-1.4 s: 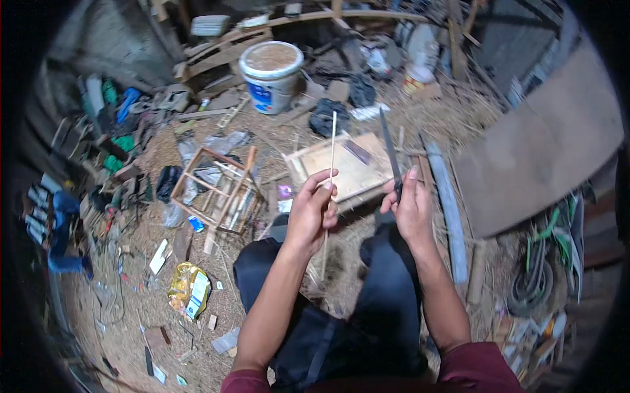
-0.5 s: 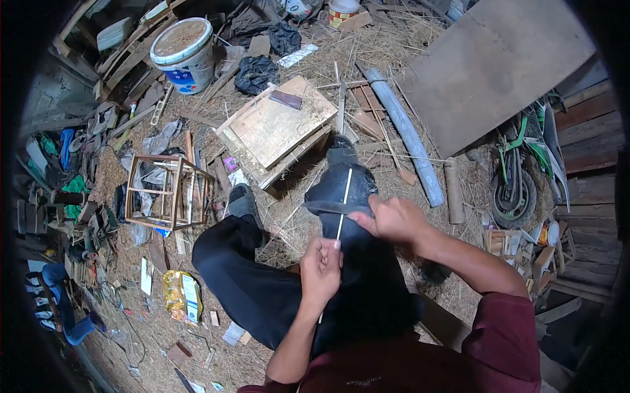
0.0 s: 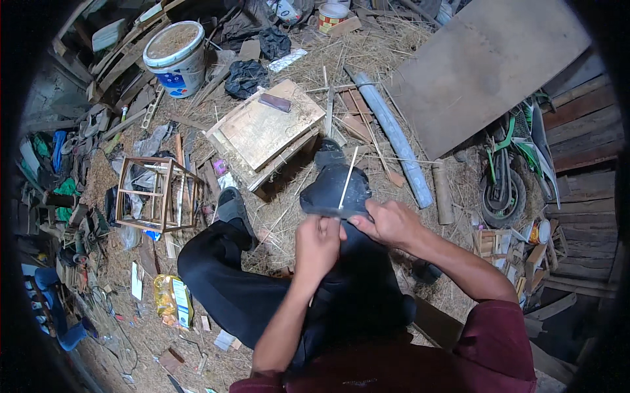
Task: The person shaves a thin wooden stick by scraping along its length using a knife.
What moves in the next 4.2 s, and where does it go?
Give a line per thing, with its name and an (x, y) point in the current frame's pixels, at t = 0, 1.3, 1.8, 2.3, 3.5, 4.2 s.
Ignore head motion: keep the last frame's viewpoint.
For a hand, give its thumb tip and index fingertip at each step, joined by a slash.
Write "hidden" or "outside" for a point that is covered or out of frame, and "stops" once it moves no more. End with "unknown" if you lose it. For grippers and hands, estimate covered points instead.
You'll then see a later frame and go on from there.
thin wooden stick: (339, 214) (346, 269) (369, 211) (351, 249) (352, 226) (339, 286)
knife with black handle: (349, 213) (375, 197) (374, 210) (371, 210) (370, 211) (381, 196)
left hand: (336, 216)/(336, 223) (342, 273)/(338, 278) (363, 214)/(361, 220) (346, 258)/(344, 265) (350, 232)/(352, 239) (335, 287)/(335, 294)
right hand: (352, 220)/(374, 216) (377, 205)/(397, 209) (377, 215)/(396, 215) (373, 216)/(396, 220) (375, 219)/(396, 219) (382, 211)/(406, 217)

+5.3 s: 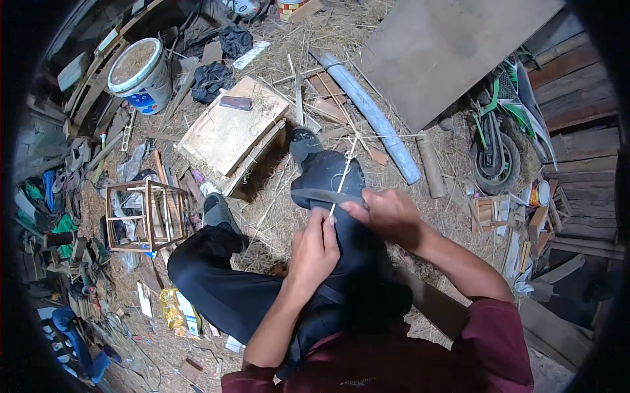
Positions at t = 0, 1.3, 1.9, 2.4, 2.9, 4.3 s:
thin wooden stick: (333, 209) (319, 261) (324, 224) (297, 283) (251, 229) (164, 138)
knife with black handle: (343, 198) (339, 203) (336, 200) (347, 176) (272, 90) (182, 115)
left hand: (328, 222)/(329, 224) (316, 273)/(320, 280) (317, 231)/(325, 243) (297, 287)/(303, 297) (248, 232)/(262, 240) (156, 136)/(155, 134)
right hand: (346, 210)/(374, 209) (342, 214)/(371, 210) (339, 208)/(364, 209) (352, 185)/(376, 194) (249, 131)/(254, 135) (182, 154)/(188, 148)

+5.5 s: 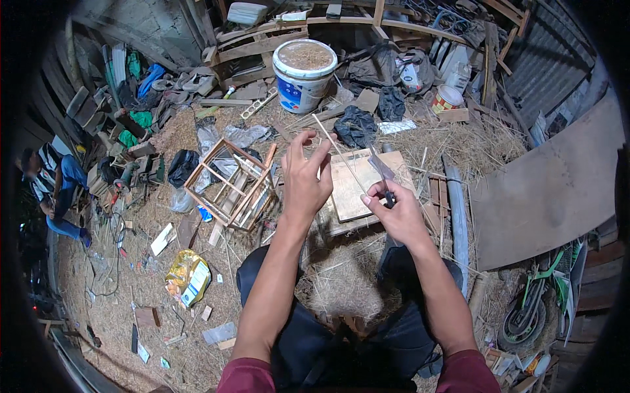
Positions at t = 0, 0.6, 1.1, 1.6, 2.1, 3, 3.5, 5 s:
thin wooden stick: (342, 157) (318, 166) (322, 174) (324, 170) (317, 164) (343, 196) (394, 296) (368, 335)
knife with black handle: (383, 180) (367, 183) (377, 184) (385, 177) (379, 184) (399, 196) (405, 291) (424, 281)
left hand: (325, 161)/(330, 137) (294, 143)/(299, 143) (271, 144)/(279, 143) (269, 147)/(278, 144) (284, 143)/(289, 144) (344, 178)/(352, 182) (398, 292)/(397, 300) (370, 333)/(371, 336)
right hand: (367, 199)/(372, 197) (356, 207)/(363, 208) (367, 204)/(379, 204) (371, 196)/(386, 198) (363, 203)/(375, 205) (400, 208)/(398, 189) (415, 316)/(409, 289) (425, 311)/(425, 287)

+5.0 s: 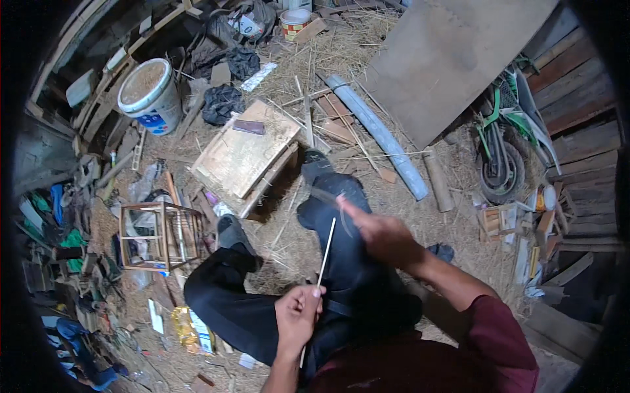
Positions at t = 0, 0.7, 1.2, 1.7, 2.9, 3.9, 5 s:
thin wooden stick: (318, 289) (333, 250) (340, 242) (334, 277) (328, 265) (336, 242) (336, 247)
knife with black handle: (342, 203) (345, 206) (343, 225) (348, 222) (366, 201) (349, 235) (347, 221)
left hand: (318, 287)/(323, 287) (331, 244)/(340, 254) (339, 233)/(341, 228) (332, 278)/(333, 275) (326, 265)/(326, 260) (335, 246)/(332, 247) (332, 244)/(335, 242)
right hand: (365, 231)/(345, 209) (366, 228)/(343, 206) (372, 237)/(346, 214) (371, 236)/(349, 218) (380, 220)/(367, 195) (373, 244)/(349, 225) (368, 240)/(348, 219)

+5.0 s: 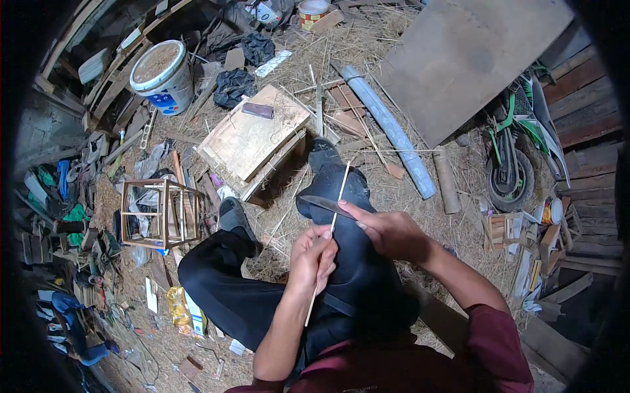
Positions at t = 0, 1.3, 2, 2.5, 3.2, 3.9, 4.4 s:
thin wooden stick: (330, 237) (164, 205) (143, 198) (167, 173) (197, 134) (224, 133) (230, 143)
knife with black handle: (344, 210) (203, 192) (206, 184) (240, 120) (270, 80) (260, 74) (243, 90)
left hand: (327, 234)/(330, 232) (148, 200)/(153, 190) (121, 199)/(130, 193) (126, 192)/(130, 189) (153, 184)/(155, 178) (212, 188)/(218, 187) (210, 185)/(215, 185)
right hand: (363, 232)/(345, 209) (198, 223)/(202, 221) (210, 208)/(216, 201) (236, 147)/(244, 148) (250, 87)/(254, 90) (240, 85)/(242, 86) (226, 94)/(226, 104)

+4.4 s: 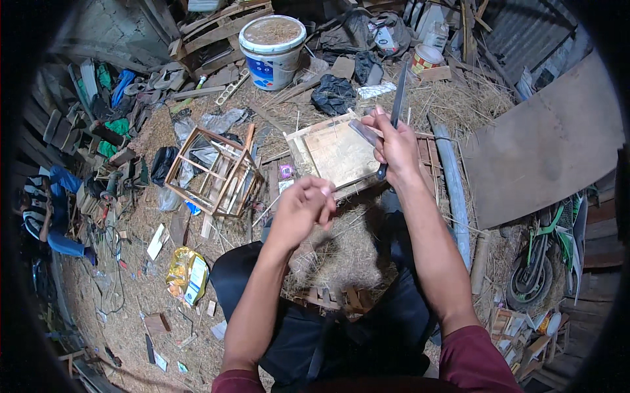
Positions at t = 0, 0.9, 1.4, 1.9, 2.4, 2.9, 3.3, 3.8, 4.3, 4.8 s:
thin wooden stick: (357, 157) (253, 127) (248, 133) (267, 114) (393, 137) (438, 232) (443, 234) (395, 280) (447, 231) (393, 281)
knife with black handle: (395, 118) (338, 158) (338, 160) (339, 155) (422, 119) (408, 259) (410, 264) (431, 253) (421, 255) (444, 246)
left hand: (326, 187)/(329, 189) (272, 146)/(277, 141) (254, 143)/(258, 132) (286, 149)/(290, 141) (372, 194)/(378, 188) (397, 261)/(394, 262) (399, 272)/(396, 269) (340, 316)/(343, 312) (409, 262)/(412, 257) (342, 313)/(348, 309)
right hand: (378, 111)/(370, 120) (313, 180)/(314, 180) (314, 189)/(318, 186) (325, 180)/(327, 174) (393, 133)/(394, 127) (419, 281)/(419, 246) (419, 290)/(413, 263) (432, 280)/(436, 254) (429, 281)/(429, 250) (442, 272)/(450, 246)

